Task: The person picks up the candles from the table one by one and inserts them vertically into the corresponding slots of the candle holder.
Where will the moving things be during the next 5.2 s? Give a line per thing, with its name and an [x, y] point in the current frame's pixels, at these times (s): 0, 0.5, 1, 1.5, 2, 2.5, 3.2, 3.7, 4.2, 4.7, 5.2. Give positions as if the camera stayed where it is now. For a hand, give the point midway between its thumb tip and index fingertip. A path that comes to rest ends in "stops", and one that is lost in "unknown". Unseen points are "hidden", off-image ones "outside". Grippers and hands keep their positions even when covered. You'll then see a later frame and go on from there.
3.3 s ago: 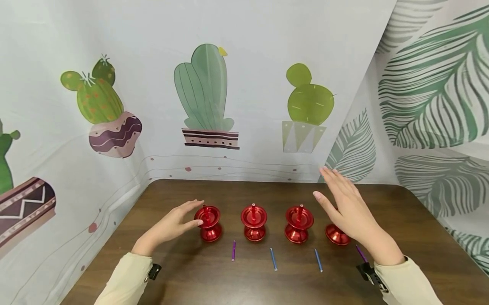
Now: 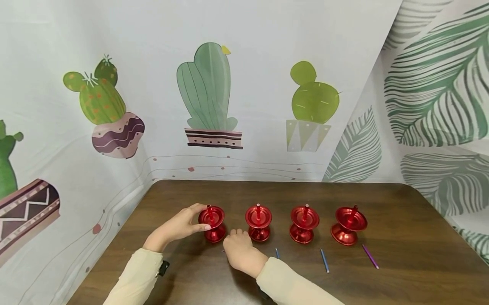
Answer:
thin purple candle: [225, 251] [223, 236] [222, 220] [216, 204] [209, 199] [209, 202] stops
left hand: [211, 220] [211, 220] [210, 219] [210, 219] [211, 220] [211, 219] [211, 219] [203, 199] [212, 190] [247, 206] [258, 214]
right hand: [231, 249] [230, 241] [225, 223] [216, 209] [208, 198] [207, 203] [207, 205] [217, 200] [244, 193] [271, 208] [275, 229]

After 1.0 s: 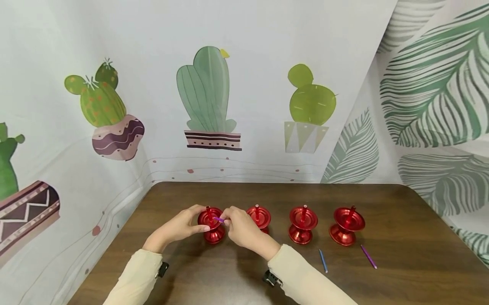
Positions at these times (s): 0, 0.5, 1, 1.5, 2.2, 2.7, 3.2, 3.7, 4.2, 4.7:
thin purple candle: [221, 220] [216, 204] [209, 200] [208, 203] stops
left hand: [210, 220] [209, 220] [210, 221] [211, 220] [211, 220] [203, 200] [211, 190] [246, 207] [257, 215] [257, 218]
right hand: [224, 224] [216, 209] [208, 198] [206, 204] [206, 205] [216, 201] [243, 193] [270, 209] [273, 229] [273, 246]

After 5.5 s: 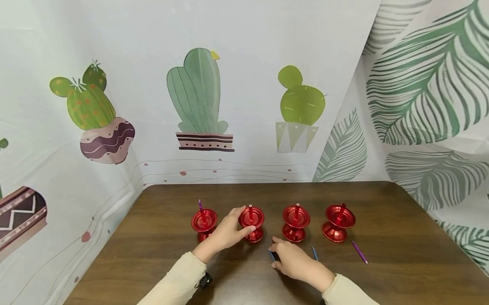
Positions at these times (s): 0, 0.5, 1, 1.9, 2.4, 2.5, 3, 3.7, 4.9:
thin blue candle: [273, 258] [270, 260] [268, 242] [255, 196] [251, 199] stops
left hand: [251, 218] [251, 219] [251, 218] [251, 218] [251, 219] [251, 219] [251, 219] [251, 218] [280, 209]
right hand: [272, 261] [277, 263] [272, 245] [256, 197] [252, 200] [251, 201] [251, 202] [251, 203] [298, 196]

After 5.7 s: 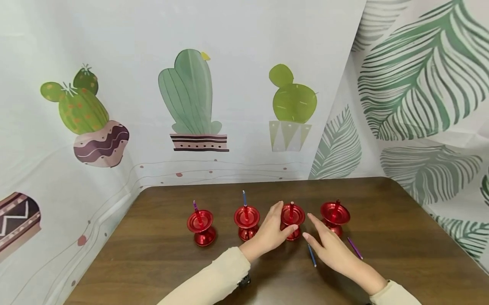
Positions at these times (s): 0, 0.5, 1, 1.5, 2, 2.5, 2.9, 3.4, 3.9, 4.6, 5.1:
thin blue candle: [312, 255] [312, 255] [311, 252] [308, 249] [308, 222] [299, 196] [293, 196] stops
left hand: [291, 214] [291, 216] [291, 215] [291, 216] [291, 216] [291, 216] [291, 216] [291, 216] [291, 216] [304, 211] [334, 217]
right hand: [307, 225] [309, 247] [312, 258] [315, 252] [313, 225] [300, 197] [295, 195] [293, 197] [294, 199] [329, 189] [354, 216]

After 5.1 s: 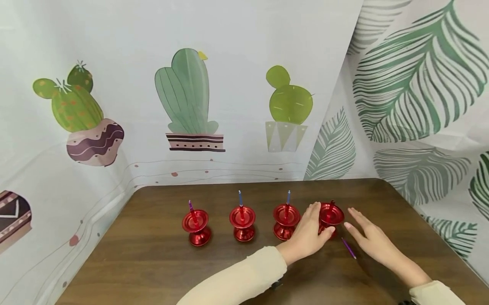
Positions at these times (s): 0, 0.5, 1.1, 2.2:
thin purple candle: [348, 248] [348, 248] [345, 246] [337, 194]
right hand: [348, 216] [346, 245] [352, 249] [337, 192]

